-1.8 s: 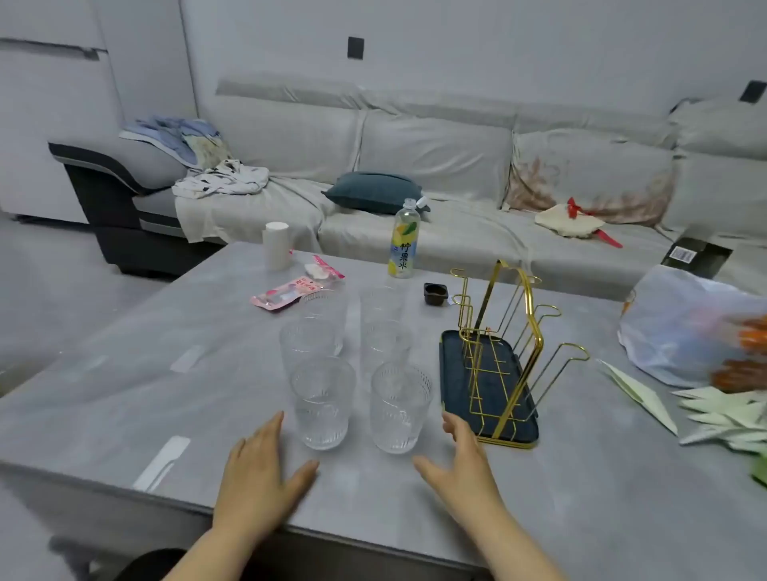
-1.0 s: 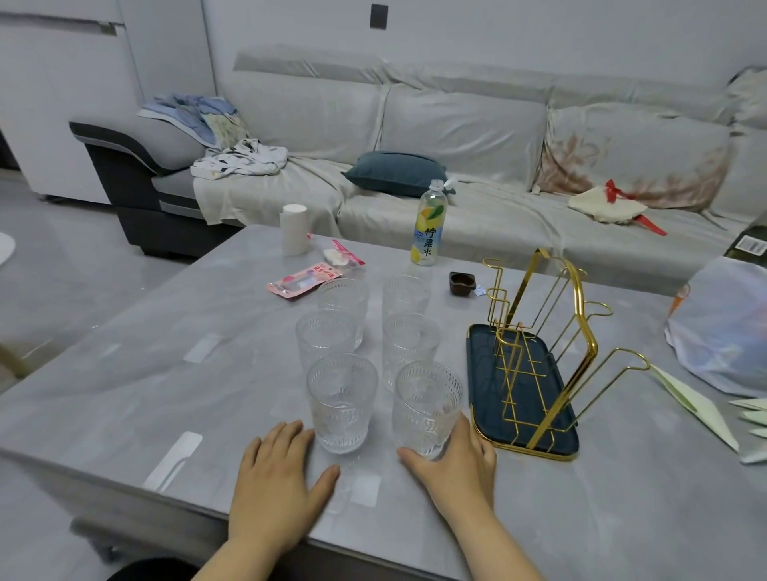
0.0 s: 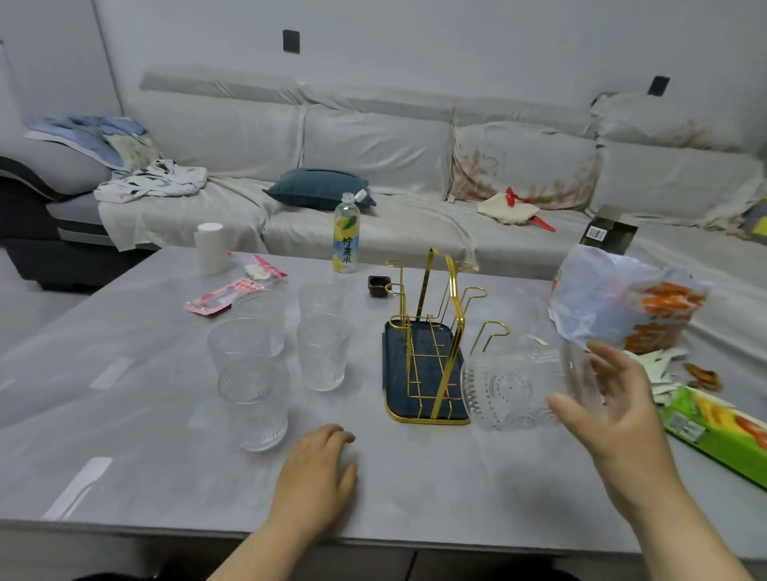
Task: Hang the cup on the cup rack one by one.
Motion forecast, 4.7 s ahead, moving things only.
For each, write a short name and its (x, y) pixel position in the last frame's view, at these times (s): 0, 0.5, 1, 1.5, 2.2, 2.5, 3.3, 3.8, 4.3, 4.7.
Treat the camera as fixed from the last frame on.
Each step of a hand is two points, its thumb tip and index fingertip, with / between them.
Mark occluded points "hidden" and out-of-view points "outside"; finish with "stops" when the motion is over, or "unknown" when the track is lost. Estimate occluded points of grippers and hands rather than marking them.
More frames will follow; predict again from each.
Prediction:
clear ribbed glass cup: (527, 386) (528, 329) (492, 352) stops
clear ribbed glass cup: (254, 403) (254, 403) (254, 403) (254, 403) (259, 398) (262, 399) (545, 271) (506, 269) (464, 308) (475, 310)
left hand: (353, 463)/(352, 455) (356, 460)/(345, 454) (356, 458)/(347, 450) (314, 454)/(319, 453) (220, 462)/(206, 465) (221, 465)/(207, 472) (415, 344)/(409, 290) (403, 402)/(405, 336) (403, 395)/(407, 322) (409, 396)/(412, 329)
right hand: (541, 400)/(574, 347) (523, 319)/(548, 286) (488, 336)/(506, 308) (465, 369)/(471, 355) (222, 440)/(281, 371) (233, 439)/(270, 387) (521, 293)/(558, 252) (503, 258)/(539, 235) (466, 290)/(488, 271) (468, 290)/(485, 268)

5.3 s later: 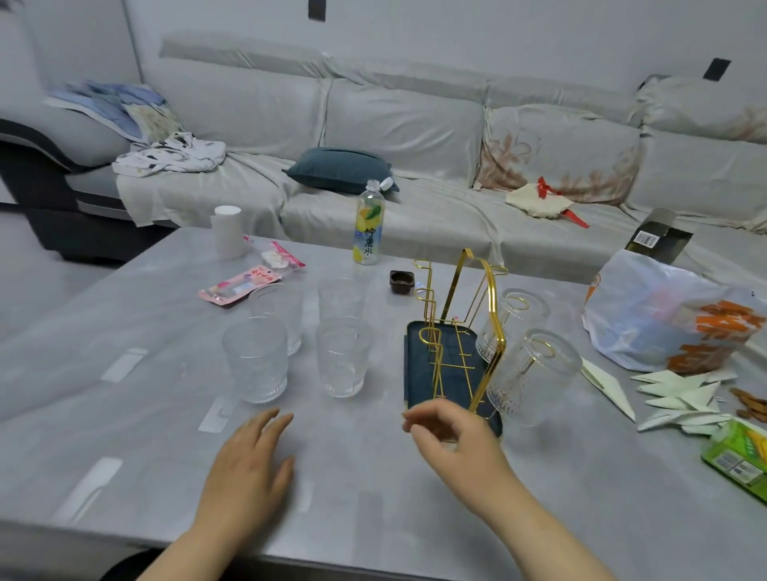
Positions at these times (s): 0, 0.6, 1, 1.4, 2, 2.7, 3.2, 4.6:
clear ribbed glass cup: (344, 357) (345, 354) (341, 360) (387, 373) (616, 276) (528, 248) (481, 293) (461, 288)
left hand: (288, 457)/(286, 420) (277, 457)/(274, 443) (276, 459)/(276, 445) (279, 470)/(273, 472) (426, 422)/(422, 382) (420, 411)/(413, 427) (419, 408)/(415, 409) (279, 454)/(280, 466)
right hand: (406, 427)/(398, 424) (313, 382)/(368, 340) (315, 381)/(357, 347) (372, 424)/(394, 343) (597, 290)/(646, 256) (521, 244)/(550, 213) (472, 281)/(487, 253) (398, 396)/(393, 395)

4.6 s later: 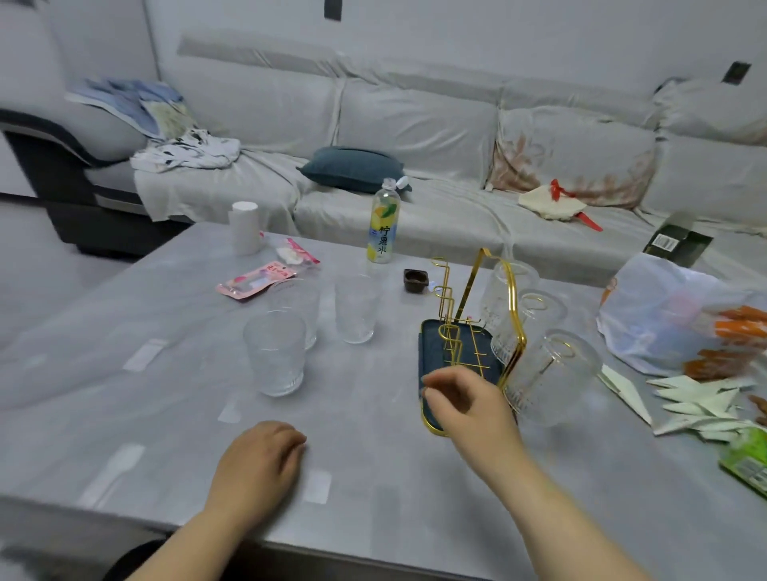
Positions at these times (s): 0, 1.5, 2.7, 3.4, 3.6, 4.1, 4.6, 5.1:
clear ribbed glass cup: (276, 353) (373, 315) (434, 275) (433, 288) (430, 290) (430, 280) stops
left hand: (299, 445)/(299, 457) (239, 461)/(225, 450) (420, 428)/(418, 430) (428, 444)/(434, 399) (420, 440)/(427, 402) (288, 423)/(278, 423) (290, 421)/(282, 414) (290, 420)/(282, 415)
right hand: (420, 390)/(417, 387) (357, 347)/(388, 275) (427, 279)/(435, 231) (430, 265)/(428, 245) (423, 268)/(415, 252) (347, 337)/(371, 305) (331, 331)/(375, 301) (333, 324)/(371, 303)

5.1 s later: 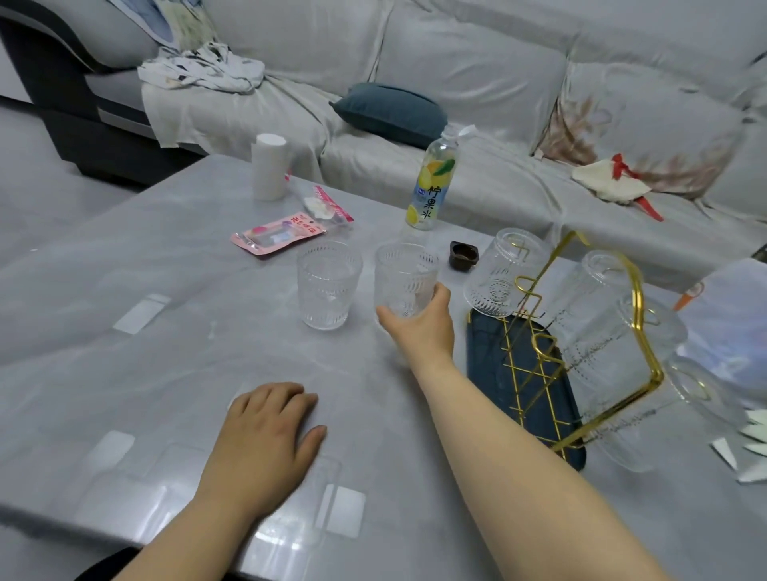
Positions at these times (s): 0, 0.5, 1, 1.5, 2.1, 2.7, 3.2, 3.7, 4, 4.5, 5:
clear ribbed glass cup: (405, 285) (455, 297) (590, 265) (517, 306) (510, 320) (514, 313) stops
clear ribbed glass cup: (327, 285) (327, 285) (327, 285) (327, 285) (327, 285) (327, 285) (327, 285) (343, 282) (372, 312) (715, 387) (590, 358)
left hand: (320, 423)/(307, 409) (318, 443)/(298, 437) (443, 472)/(457, 416) (458, 502)/(479, 484) (465, 498)/(485, 481) (307, 422)/(301, 418) (297, 413)/(296, 399) (296, 413)/(297, 404) (294, 426)/(289, 426) (391, 500)/(371, 483) (394, 496)/(379, 477)
right hand: (378, 305)/(424, 283) (443, 350)/(495, 246) (606, 296)/(632, 203) (522, 324)/(527, 256) (504, 307)/(515, 248) (413, 331)/(416, 311) (308, 327)/(354, 288) (315, 308)/(361, 286) (352, 363)/(408, 278) (695, 412)/outside (583, 368)/(596, 243)

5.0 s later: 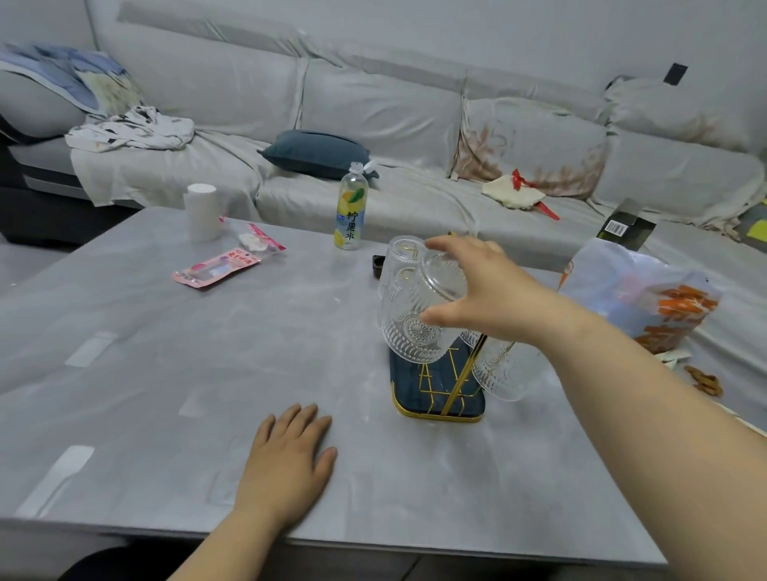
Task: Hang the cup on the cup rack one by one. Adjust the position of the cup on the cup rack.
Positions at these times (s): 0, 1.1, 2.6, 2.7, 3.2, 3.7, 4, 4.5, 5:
clear ribbed glass cup: (425, 308) (458, 298) (403, 360) stops
left hand: (325, 454)/(318, 449) (328, 449)/(321, 439) (322, 427)/(318, 417) (348, 396)/(348, 384) (505, 326)/(486, 295) (507, 328)/(508, 288) (513, 324)/(511, 285) (500, 284)/(494, 245) (500, 283)/(496, 243)
right hand: (412, 311)/(416, 232) (450, 300)/(438, 228) (529, 344)/(566, 304) (517, 351)/(559, 308) (506, 353)/(544, 311) (496, 350)/(533, 303) (500, 348)/(536, 301) (493, 291)/(514, 257) (479, 296)/(491, 260)

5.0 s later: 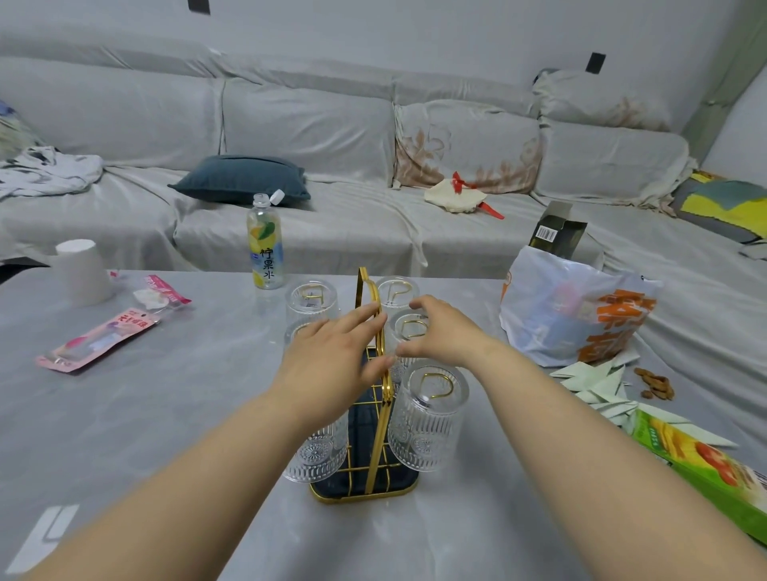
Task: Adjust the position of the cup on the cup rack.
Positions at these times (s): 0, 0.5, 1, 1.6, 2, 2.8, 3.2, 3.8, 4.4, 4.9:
left hand: (399, 341)/(394, 288) (398, 343)/(393, 291) (399, 345)/(394, 291) (400, 320)/(383, 264) (401, 321)/(383, 263) (301, 291)/(290, 255) (310, 314)/(311, 265) (306, 306)/(312, 276) (331, 351)/(321, 305) (336, 347)/(324, 294)
right hand: (391, 348)/(406, 298) (391, 345)/(407, 297) (390, 339)/(407, 294) (373, 304)/(385, 265) (384, 299)/(397, 264) (339, 295)/(353, 260) (345, 301)/(355, 264) (341, 305)/(355, 262) stops

